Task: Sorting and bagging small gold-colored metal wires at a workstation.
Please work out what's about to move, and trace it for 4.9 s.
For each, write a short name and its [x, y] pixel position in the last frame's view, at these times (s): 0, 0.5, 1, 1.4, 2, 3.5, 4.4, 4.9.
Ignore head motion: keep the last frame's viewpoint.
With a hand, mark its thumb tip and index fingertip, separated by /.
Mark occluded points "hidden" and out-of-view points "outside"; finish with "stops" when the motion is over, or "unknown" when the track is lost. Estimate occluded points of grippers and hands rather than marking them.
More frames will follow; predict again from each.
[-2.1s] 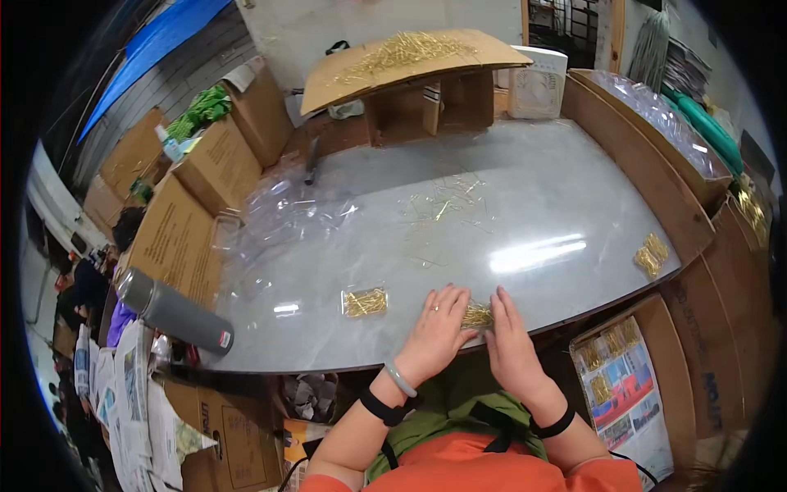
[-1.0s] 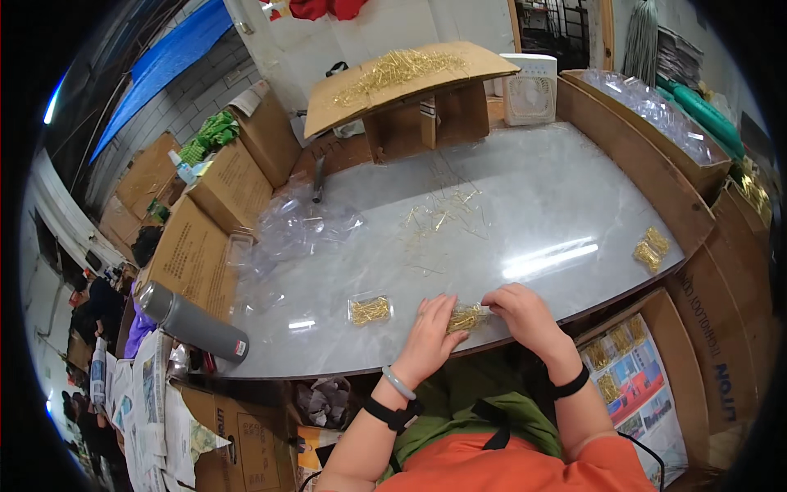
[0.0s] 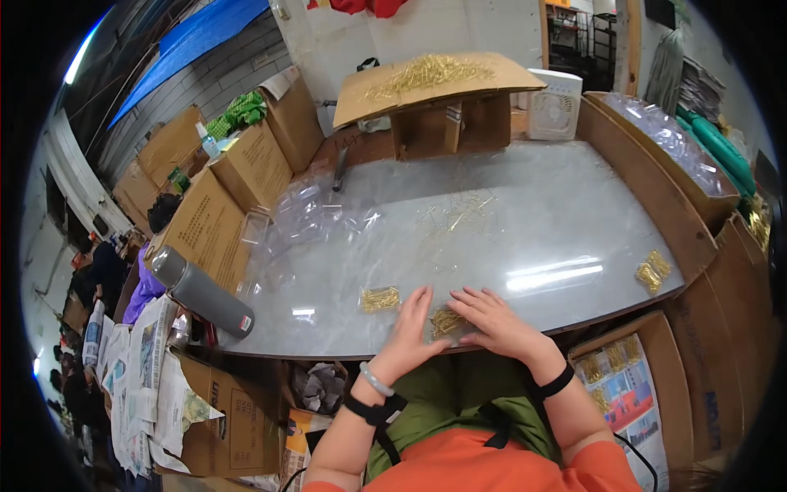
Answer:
bundle of gold wires: [446, 320] [446, 322] [448, 318] [452, 316] [480, 317] [472, 324] [472, 320] [465, 322]
left hand: [448, 340]/[432, 291] [436, 336]/[438, 310] [441, 339]/[437, 307] [450, 329]/[445, 300] [473, 343]/[466, 301] [468, 337]/[464, 301] [466, 339]/[462, 295] [465, 338]/[453, 283]
right hand: [466, 340]/[454, 303] [464, 334]/[460, 315] [460, 330]/[459, 303] [461, 336]/[460, 300] [496, 335]/[498, 297] [500, 305]/[494, 298] [479, 329]/[475, 295] [472, 310]/[475, 301]

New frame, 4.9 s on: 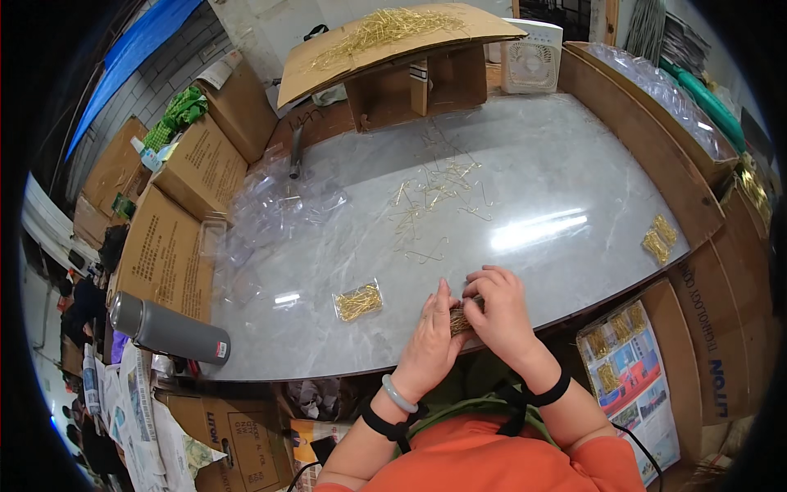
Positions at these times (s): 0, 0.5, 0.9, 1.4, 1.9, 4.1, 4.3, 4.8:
left hand: [462, 334]/[442, 277] [465, 330]/[451, 282] [466, 330]/[456, 285] [463, 330]/[453, 285] [463, 331]/[453, 288] [442, 341]/[424, 306] [444, 333]/[433, 299] [466, 332]/[453, 305]
right hand: [467, 303]/[469, 293] [488, 294]/[491, 287] [487, 303]/[479, 266] [469, 343]/[459, 281] [467, 354]/[464, 285] [467, 334]/[455, 294] stops

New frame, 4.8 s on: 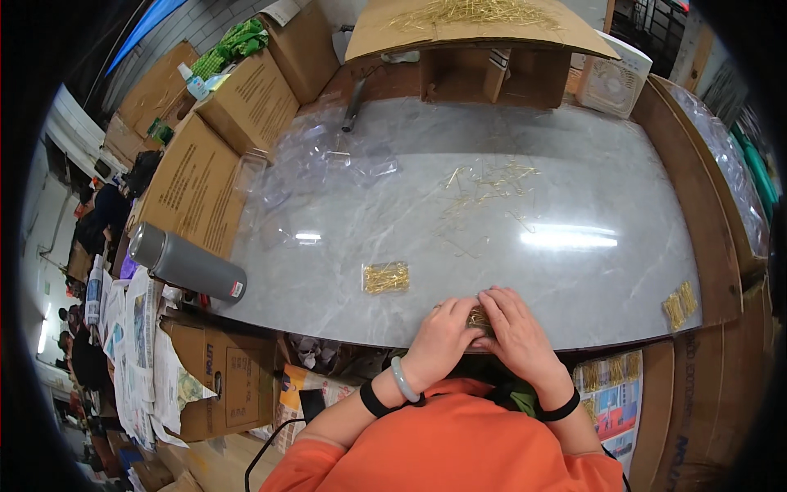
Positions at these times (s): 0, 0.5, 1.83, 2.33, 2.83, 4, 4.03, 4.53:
bundle of gold wires: [478, 319] [489, 320] hidden [480, 308] [492, 296] [502, 284] stops
clear plastic tray filled with gold wires: [386, 277] [386, 277] [386, 277] [386, 277] [434, 316] [431, 292] stops
small clear plastic tray: hidden hidden hidden hidden hidden [367, 217] [372, 230] [384, 240]
left hand: [480, 333]/[476, 304] [481, 338]/[487, 293] [485, 328]/[486, 280] [351, 278]/[346, 273] [413, 312]/[416, 314] [368, 236]/[364, 228] [374, 252]/[370, 244] [339, 252]/[326, 247]
right hand: [480, 336]/[484, 296] [494, 335]/[496, 292] [500, 331]/[491, 307] [498, 323]/[495, 305] [509, 310]/[508, 294] [518, 300]/[517, 284] stops

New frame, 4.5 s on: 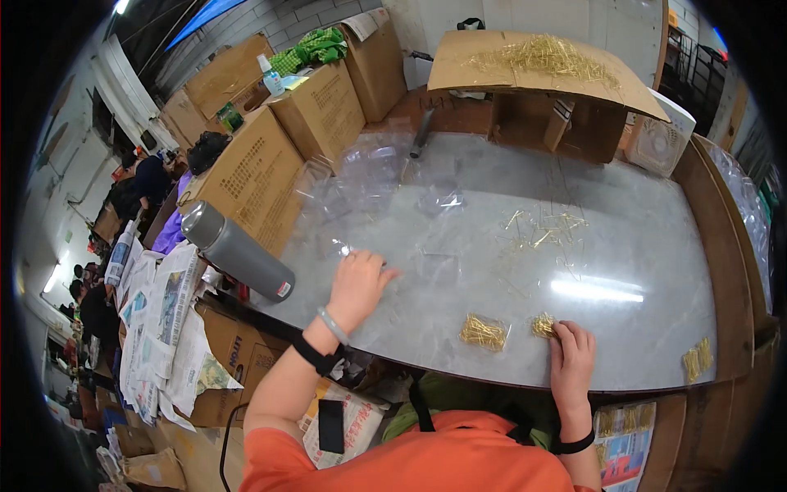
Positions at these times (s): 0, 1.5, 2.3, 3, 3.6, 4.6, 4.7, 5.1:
bundle of gold wires: [544, 325] [492, 391] [517, 348] [525, 360] [515, 353] [526, 363] stops
small clear plastic tray: [439, 268] [490, 397] [517, 352] [520, 364] [503, 356] [525, 367] stops
empty clear plastic tray: [360, 252] [358, 277] stops
left hand: [395, 273]/[382, 266] [480, 398]/[479, 396] [500, 359]/[499, 352] [511, 379]/[518, 345] [500, 372]/[508, 334] [516, 386]/[523, 349] stops
right hand: [555, 341]/[557, 325] [512, 404]/[509, 387] [538, 359]/[531, 344] [537, 371]/[542, 348] [535, 354]/[543, 338] [545, 354]/[552, 354] [549, 355]/[556, 356] [551, 355]/[557, 345]

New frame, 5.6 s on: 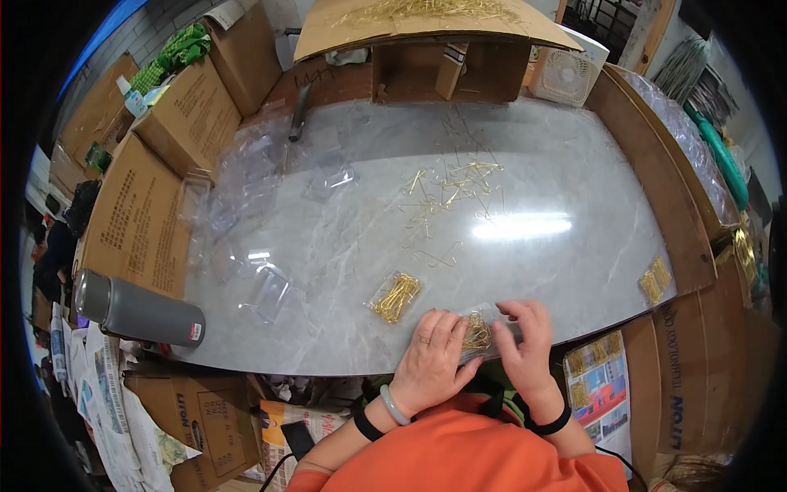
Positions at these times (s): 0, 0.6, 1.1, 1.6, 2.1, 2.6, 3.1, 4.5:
bundle of gold wires: [476, 332] [475, 332] [471, 332] [463, 336] [460, 334] [455, 343] [456, 341] [432, 316]
small clear plastic tray: [478, 335] [476, 335] [472, 334] [466, 337] [462, 337] [454, 346] [455, 343] [434, 316]
loose gold wires: [455, 186] [455, 186] [455, 186] [455, 186] [455, 186] [455, 186] [455, 186] [466, 257]
left hand: [475, 359]/[466, 318] [474, 358]/[463, 318] [470, 357]/[462, 322] [470, 359]/[455, 316] [469, 356]/[452, 315] [466, 358]/[454, 318] [466, 358]/[445, 309] [433, 349]/[419, 311]
right hand: [494, 326]/[501, 312] [490, 333]/[489, 322] [483, 339]/[493, 311] [482, 340]/[486, 315] [477, 357]/[483, 326] [471, 340]/[470, 322] [454, 345]/[459, 336] [485, 278]/[475, 246]

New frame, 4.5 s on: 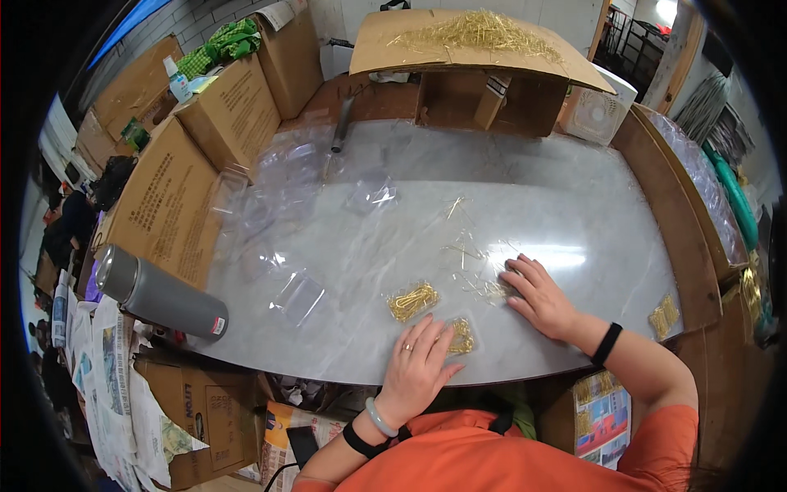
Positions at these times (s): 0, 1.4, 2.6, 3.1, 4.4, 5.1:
bundle of gold wires: [459, 336] [433, 291] stops
small clear plastic tray: [460, 336] [433, 291] stops
loose gold wires: [494, 283] [513, 315] [520, 338] [528, 338] [517, 341] [507, 340]
left hand: [456, 367]/[448, 330] [526, 359]/[497, 307] [512, 361]/[501, 312] [514, 364]/[508, 319] [510, 365]/[509, 322] [492, 356]/[494, 317]
right hand: [509, 304]/[503, 274] [539, 289]/[549, 284] [538, 331]/[527, 315] [689, 446]/[676, 458] [531, 350]/[530, 327] [521, 358]/[522, 335]

